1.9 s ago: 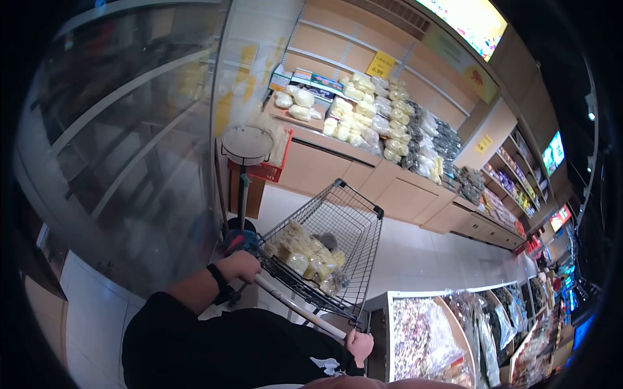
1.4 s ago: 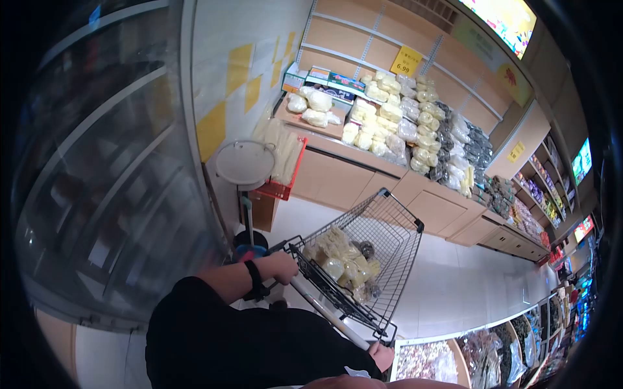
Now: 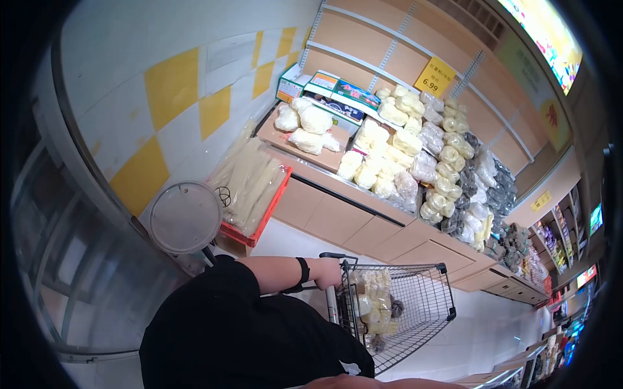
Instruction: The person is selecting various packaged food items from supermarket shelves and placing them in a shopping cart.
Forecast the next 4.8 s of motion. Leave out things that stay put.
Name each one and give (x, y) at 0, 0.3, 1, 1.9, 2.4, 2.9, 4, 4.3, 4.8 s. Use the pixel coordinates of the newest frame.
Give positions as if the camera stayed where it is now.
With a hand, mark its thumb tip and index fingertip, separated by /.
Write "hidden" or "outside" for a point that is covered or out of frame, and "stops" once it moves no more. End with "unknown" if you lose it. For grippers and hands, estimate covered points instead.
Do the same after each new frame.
wire shopping cart: (394, 309) (398, 301) (397, 294) (397, 293) (413, 302) stops
long pack of straight noodles: (254, 193) (254, 193) (254, 193) (258, 166) (316, 162) (388, 234) (443, 265) (423, 290) (414, 317)
left hand: (324, 283)/(328, 285) (333, 271)/(347, 269) (237, 201)/(228, 192) (263, 186)/(256, 184) (287, 185)/(298, 187) (340, 211)/(352, 239) (384, 260)/(404, 264) (397, 283)/(409, 287) (417, 315)/(414, 320)
right hand: (358, 351)/(361, 351) (362, 333)/(364, 334) (362, 319)/(364, 320) (365, 325)/(367, 323) (376, 283)/(378, 280) (440, 241)/(428, 220) (447, 267)/(448, 260) (416, 288)/(412, 281) (420, 317)/(414, 311)

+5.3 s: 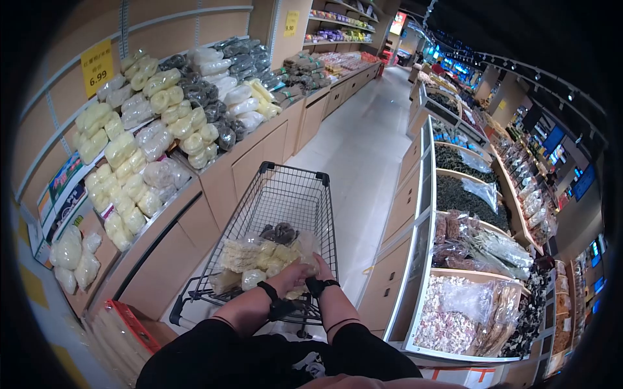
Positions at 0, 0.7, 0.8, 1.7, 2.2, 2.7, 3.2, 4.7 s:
wire shopping cart: (274, 238) (274, 238) (274, 238) (274, 238) (274, 238) (258, 252) (251, 249) (271, 167)
long pack of straight noodles: (307, 258) (308, 254) (307, 254) (304, 251) (300, 252) (337, 193) stops
left hand: (310, 265)/(306, 258) (318, 274)/(302, 263) (314, 272)/(298, 262) (310, 269)/(311, 270) (313, 278)/(310, 281) (179, 304)/(179, 307) (196, 302)/(190, 305) (218, 184)/(213, 188)
right hand: (313, 252)/(305, 252) (307, 255)/(302, 256) (304, 256)/(300, 256) (308, 250)/(304, 252) (316, 255)/(317, 252) (352, 338)/(352, 320) (321, 344)/(325, 333) (295, 242)/(301, 243)

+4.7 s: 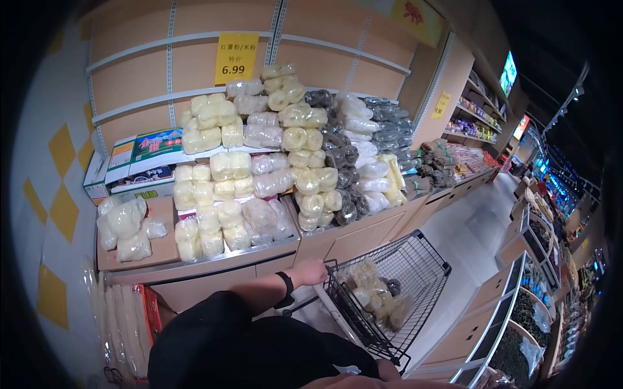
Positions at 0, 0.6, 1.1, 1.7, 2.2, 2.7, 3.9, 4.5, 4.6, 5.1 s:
wire shopping cart: (387, 290) (400, 277) (402, 270) (404, 262) (409, 256) (412, 257) (418, 249) stops
pack of pale yellow vermicelli bundles: (231, 166) (231, 166) (231, 166) (231, 166) (231, 166) (231, 166) (230, 167) (264, 143) (288, 153) (372, 190)
left hand: (326, 278)/(318, 278) (349, 255)/(341, 256) unknown
right hand: (368, 369)/(371, 368) (382, 346)/(388, 343) unknown

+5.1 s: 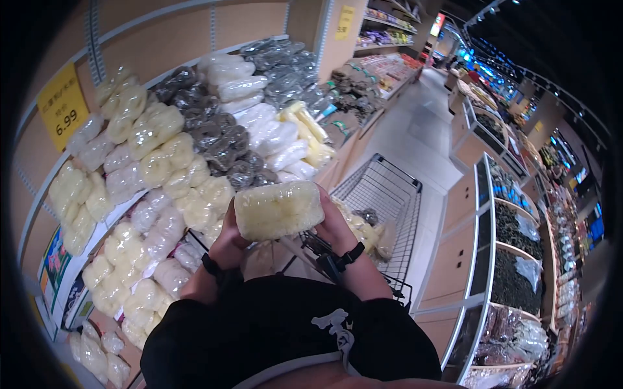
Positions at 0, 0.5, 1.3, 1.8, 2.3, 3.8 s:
pack of pale yellow vermicelli bundles: (278, 210) (342, 221) (372, 240) (367, 257) stops
left hand: (263, 217)/(263, 195) (331, 214)/(339, 206) (368, 221)/(372, 230) (377, 247)/(368, 252) (378, 222)/(376, 224) (298, 243)/(291, 245)
right hand: (322, 190)/(301, 183) (382, 213)/(364, 209) (388, 241)/(383, 241) (376, 252)/(372, 254) (380, 254)/(376, 254) (379, 240)/(384, 239)

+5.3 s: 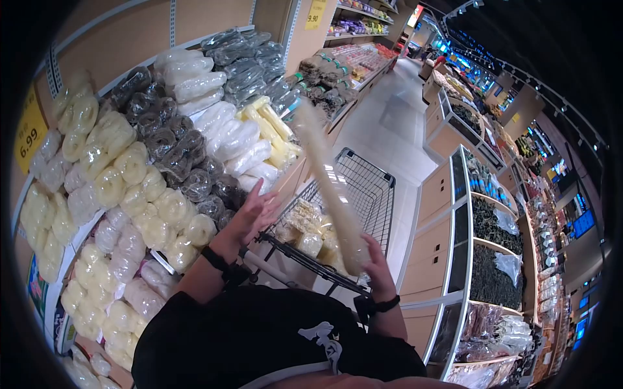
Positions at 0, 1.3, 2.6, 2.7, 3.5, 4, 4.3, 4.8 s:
long pack of straight noodles: (331, 185) (139, 274) (163, 257) (163, 260) (140, 287) (125, 296) (117, 296) (107, 276)
long pack of straight noodles: (285, 233) (285, 233) (285, 233) (285, 233) (293, 223) (286, 223) (286, 224) (294, 228)
pack of wavy yellow noodles: (305, 216) (313, 220) hidden hidden (345, 222) stops
left hand: (264, 206)/(268, 186) (118, 282)/(115, 256) (130, 263)/(135, 239) (132, 265)/(137, 241) (122, 298)/(121, 274) (118, 306)/(119, 286) (121, 303)/(119, 285) (110, 285)/(113, 269)
right hand: (360, 264)/(360, 235) (301, 219)/(306, 196) (338, 220)/(339, 213) (338, 222)/(336, 215) (295, 212)/(298, 218) (282, 217)/(279, 221) (282, 215)/(278, 222) (294, 218)/(294, 225)

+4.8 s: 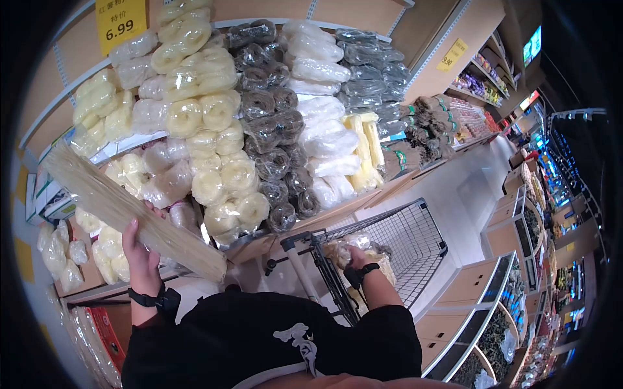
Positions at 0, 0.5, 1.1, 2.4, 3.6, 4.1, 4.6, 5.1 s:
long pack of straight noodles: (134, 214) (134, 196) (131, 184) hidden (69, 339) (74, 344) (77, 346) hidden
long pack of straight noodles: (339, 254) (349, 255) (347, 265) (266, 352) (77, 334) (80, 326) (84, 339) hidden
left hand: (133, 220)/(146, 204) (131, 199)/(146, 185) (125, 181)/(141, 173) unknown
right hand: (343, 244)/(339, 249) (359, 249)/(351, 252) (358, 260)/(351, 258) outside/(277, 387) (103, 374)/(92, 364) (105, 364)/(104, 364) (195, 334)/(197, 328) outside

